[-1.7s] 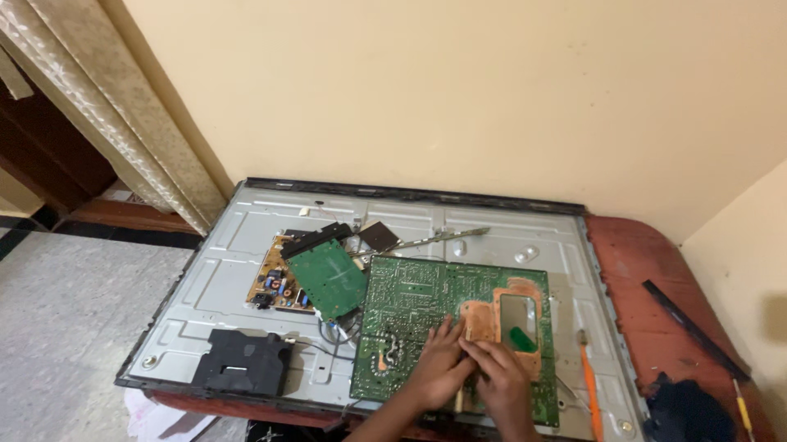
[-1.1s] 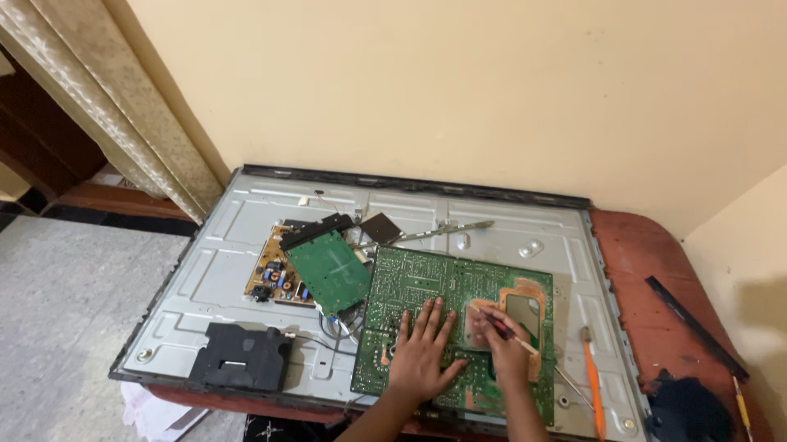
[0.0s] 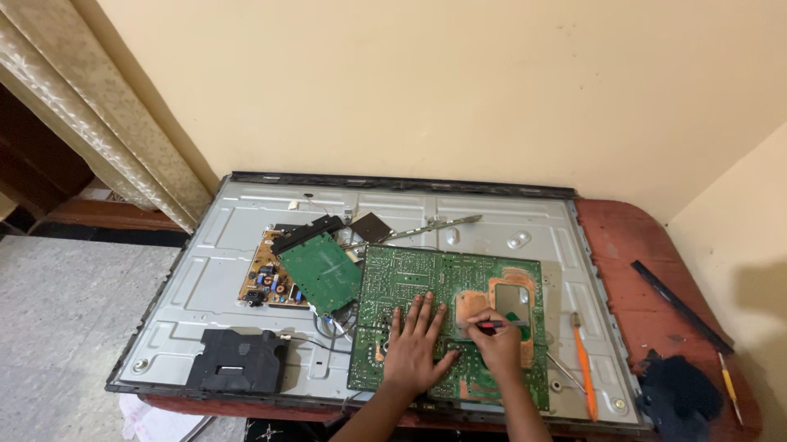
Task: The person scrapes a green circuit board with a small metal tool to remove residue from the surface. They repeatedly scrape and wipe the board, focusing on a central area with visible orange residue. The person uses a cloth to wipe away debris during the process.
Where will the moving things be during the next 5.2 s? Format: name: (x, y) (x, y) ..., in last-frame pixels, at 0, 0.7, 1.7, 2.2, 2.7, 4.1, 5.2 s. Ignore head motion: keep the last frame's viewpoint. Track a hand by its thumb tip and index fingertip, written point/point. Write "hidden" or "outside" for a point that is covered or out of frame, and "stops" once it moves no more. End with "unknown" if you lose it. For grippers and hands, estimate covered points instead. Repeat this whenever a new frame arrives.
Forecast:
small metal scraper with red and black grip: (491, 324) (488, 326) (484, 323) (480, 327) (478, 320) (478, 301) (485, 297)
right hand: (469, 325)/(471, 325) (468, 324)/(468, 323) (465, 317)/(464, 315) (462, 319)/(462, 317) (462, 312)/(462, 309) (462, 294)/(462, 295) (466, 291)/(466, 290)

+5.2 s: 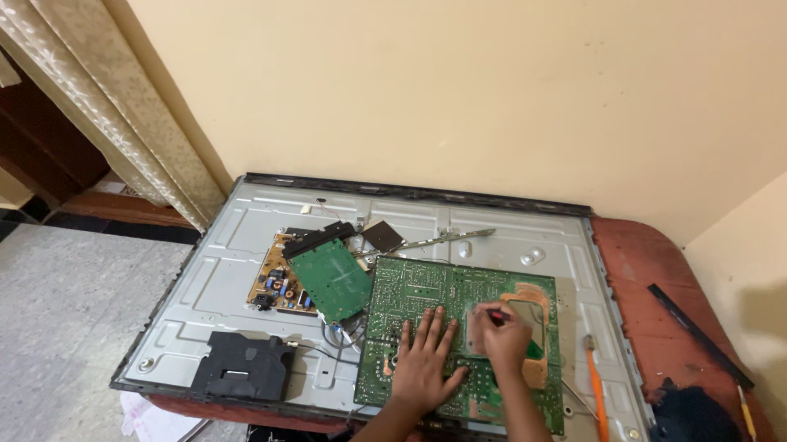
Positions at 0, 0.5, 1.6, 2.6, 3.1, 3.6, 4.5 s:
right hand: (480, 309)/(481, 307) (479, 314)/(479, 312) (484, 303)/(484, 301) (490, 306)/(495, 309) (487, 300)/(494, 301) outside (491, 307)/(493, 301)

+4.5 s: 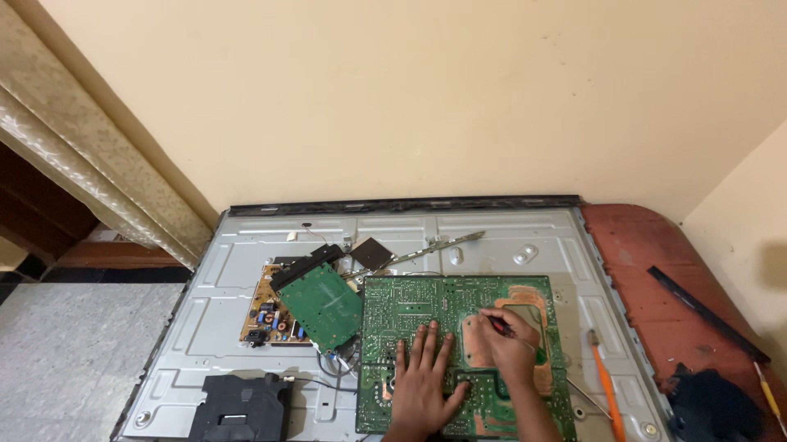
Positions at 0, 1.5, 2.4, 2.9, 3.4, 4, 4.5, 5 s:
small metal scraper with red and black grip: (498, 323) (495, 313) (488, 310) (483, 340) (488, 334) (494, 326) stops
right hand: (483, 316)/(485, 309) (476, 316)/(475, 310) (475, 310)/(475, 303) (473, 339)/(468, 326) (577, 330)/(574, 320) (475, 318)/(476, 309) stops

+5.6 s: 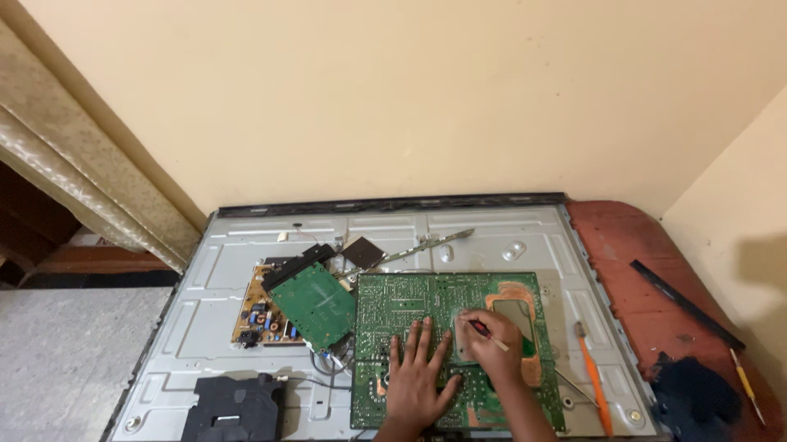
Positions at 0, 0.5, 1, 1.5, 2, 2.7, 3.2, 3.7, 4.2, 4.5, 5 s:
small metal scraper with red and black grip: (481, 329) (515, 320) (495, 320) (492, 317) (485, 309) (520, 297) (544, 320) (570, 344) (597, 369) stops
orange toothbrush: (594, 377) (594, 377) (594, 377) (594, 377) (594, 377) (594, 377) (594, 377) (585, 367) (495, 349) (496, 345) (490, 344)
left hand: (459, 376)/(445, 330) (455, 376)/(442, 331) (459, 380)/(444, 334) (458, 378)/(444, 333) (456, 375)/(444, 330) (458, 378)/(446, 334) (459, 377)/(448, 334) (459, 378)/(440, 331) (460, 376)/(427, 331) stops
right hand: (463, 319)/(466, 314) (486, 309)/(483, 309) (479, 313)/(480, 299) (472, 314)/(471, 308) (466, 311)/(466, 305) (506, 296)/(505, 291) (607, 355)/(611, 346) (584, 375)/(591, 369) (503, 370)/(492, 352) (495, 366)/(488, 338) (512, 356)/(501, 347)

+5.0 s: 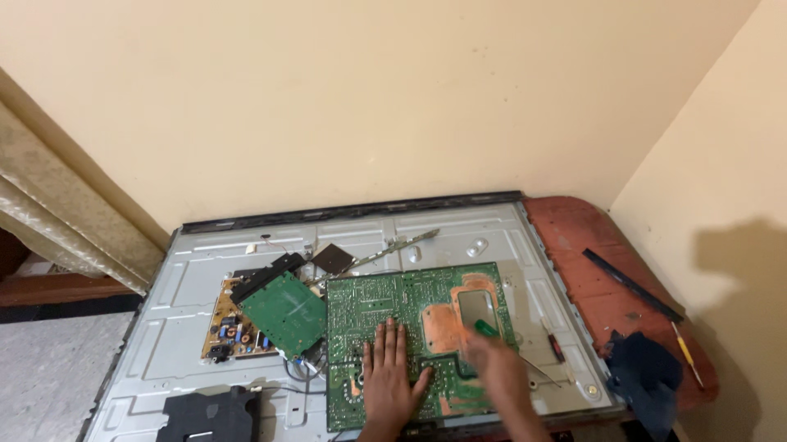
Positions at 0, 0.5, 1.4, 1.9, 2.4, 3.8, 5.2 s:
orange toothbrush: (457, 331) (486, 314) (476, 354) (436, 350) (465, 331) (470, 334) (452, 358)
right hand: (479, 343)/(468, 335) (468, 351)/(473, 310) (492, 391)/(475, 352) (470, 381)/(449, 344) (481, 361)/(470, 329) (485, 369)/(475, 334) (471, 395)/(457, 359)

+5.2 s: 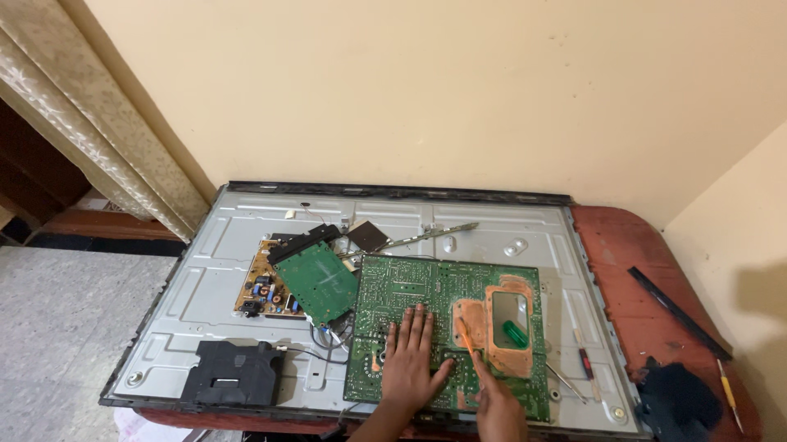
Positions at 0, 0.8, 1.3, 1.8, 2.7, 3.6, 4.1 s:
small metal scraper with red and black grip: (587, 363) (587, 363) (587, 363) (587, 363) hidden (588, 358) (528, 328)
orange toothbrush: (472, 352) (454, 362) (477, 333) (484, 328) (590, 364) (610, 370) (610, 370)
right hand: (487, 393)/(478, 354) (476, 397)/(465, 361) (485, 361)/(477, 327) (483, 369)/(479, 329) (584, 399)/(590, 369) (580, 361)/(593, 352) (544, 320)/(550, 311)

